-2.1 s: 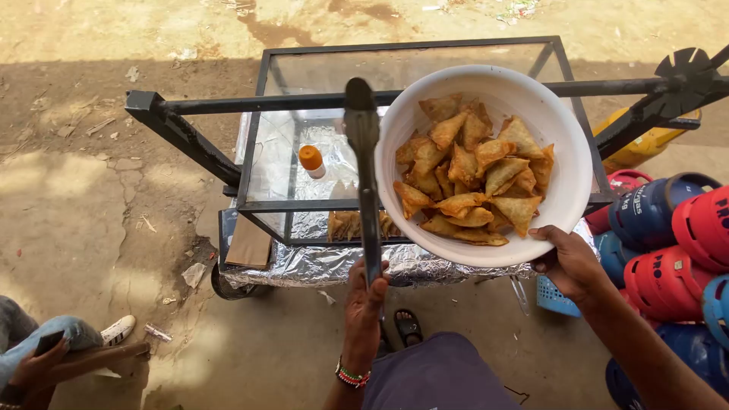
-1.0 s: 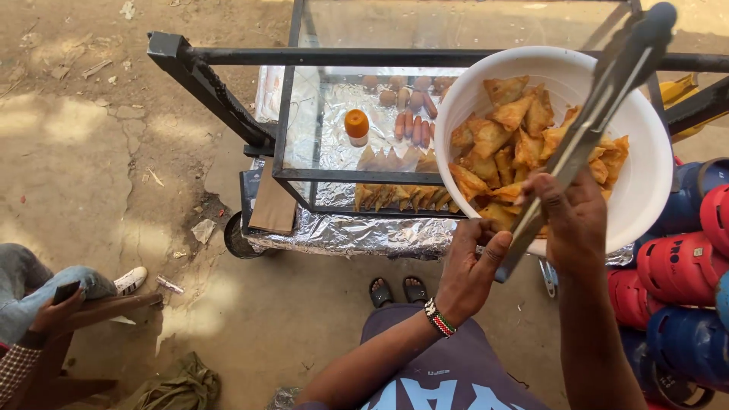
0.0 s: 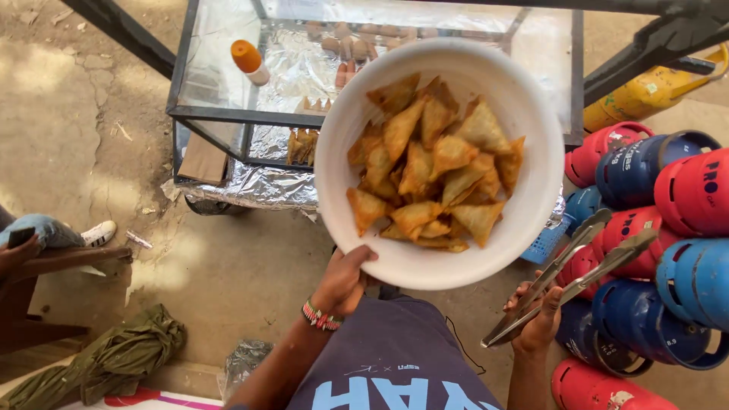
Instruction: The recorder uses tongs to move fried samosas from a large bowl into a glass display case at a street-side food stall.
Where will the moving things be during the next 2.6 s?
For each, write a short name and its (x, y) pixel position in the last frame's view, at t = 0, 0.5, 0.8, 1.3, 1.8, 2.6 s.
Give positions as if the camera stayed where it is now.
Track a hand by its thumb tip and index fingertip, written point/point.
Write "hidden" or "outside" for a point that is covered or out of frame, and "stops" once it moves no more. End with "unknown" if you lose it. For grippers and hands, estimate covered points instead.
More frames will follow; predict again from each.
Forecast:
white plastic bowl of samosas: (439, 164) (299, 271) (248, 299) (224, 279) (224, 275) (224, 269)
metal tongs: (564, 279) (458, 281) (387, 262) (306, 202) (314, 196) (317, 188)
left hand: (372, 253)/(379, 244) (305, 354)/(302, 333) (268, 364)/(267, 352) (212, 344)/(219, 336) (208, 334)/(217, 331) (206, 326)/(216, 325)
right hand: (562, 296)/(539, 273) (459, 279)/(452, 288) (384, 267)/(387, 262) (295, 215)/(314, 216) (303, 209)/(323, 209) (303, 193)/(328, 193)

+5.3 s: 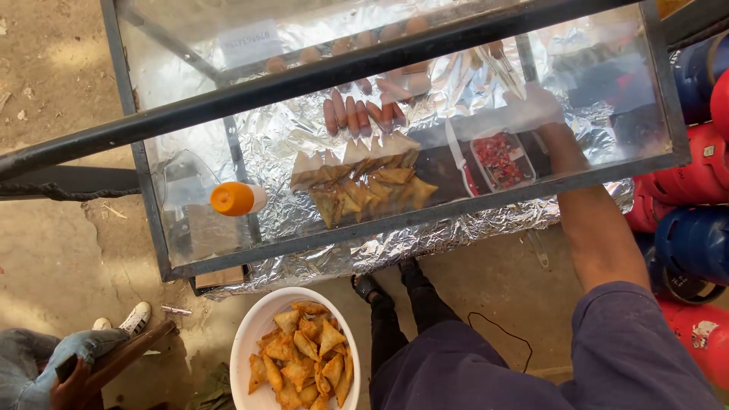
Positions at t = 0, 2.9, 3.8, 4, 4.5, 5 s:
metal tongs: (513, 77) (431, 279) (362, 269) (362, 269) (350, 258) (355, 266)
right hand: (508, 116)/(511, 103) (438, 298)/(429, 261) (360, 291)/(363, 271) (358, 290)/(363, 266) (340, 278)/(351, 262) (350, 286)/(356, 285)

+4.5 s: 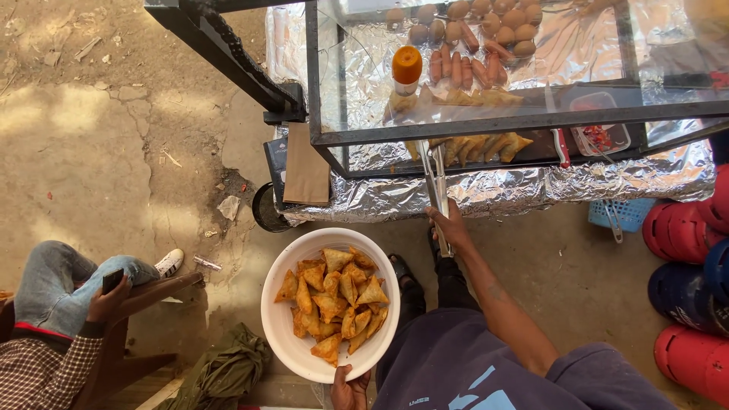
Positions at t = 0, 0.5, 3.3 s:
white plastic bowl of samosas: (330, 305) (328, 304) (367, 291)
metal tongs: (437, 194) (442, 201) (490, 209)
left hand: (347, 365)/(343, 356) (345, 364)/(343, 356) (400, 347)/(386, 338)
right hand: (427, 208)/(434, 201) (435, 218)/(436, 222) (497, 218)/(485, 219)

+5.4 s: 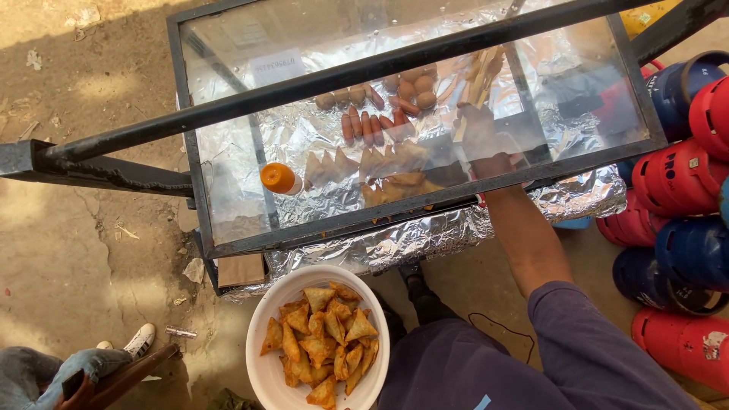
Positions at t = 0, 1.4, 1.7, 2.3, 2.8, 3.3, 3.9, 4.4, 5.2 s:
white plastic bowl of samosas: hidden hidden (322, 352) (307, 366) (288, 377) (285, 380) (294, 373) (315, 358) (330, 349)
metal tongs: (474, 91) (471, 115) (390, 229) (333, 241) (317, 219) (315, 220) (335, 237) (467, 174) (421, 218)
golden fried samosa: hidden hidden hidden hidden (297, 184) (290, 188) (302, 195) (445, 125) (452, 98)
right hand: (462, 108)/(460, 105) (469, 151)/(470, 147) (399, 248)/(396, 241) (330, 267)/(341, 260) (313, 243)/(327, 237) (310, 234)/(316, 235) (335, 253)/(332, 250) (466, 191)/(461, 192) (427, 230)/(416, 233)

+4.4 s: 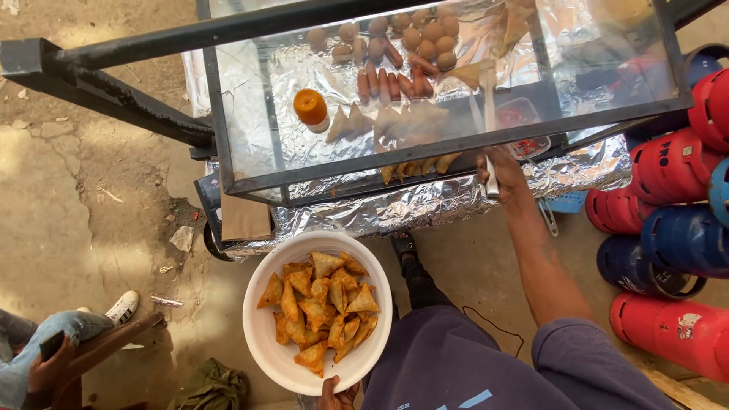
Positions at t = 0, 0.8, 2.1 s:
white plastic bowl of samosas: (318, 313) (335, 304) (311, 321)
metal tongs: (489, 128) (440, 169) (343, 145)
golden fried samosa: (470, 75) (477, 50) (477, 50)
golden fried samosa: (339, 125) (339, 125) (317, 79)
left hand: (334, 375)/(325, 367) (357, 366)/(353, 357) (332, 382)/(327, 373)
right hand: (486, 144)/(480, 147) (447, 181)/(433, 186) (343, 153)/(339, 159)

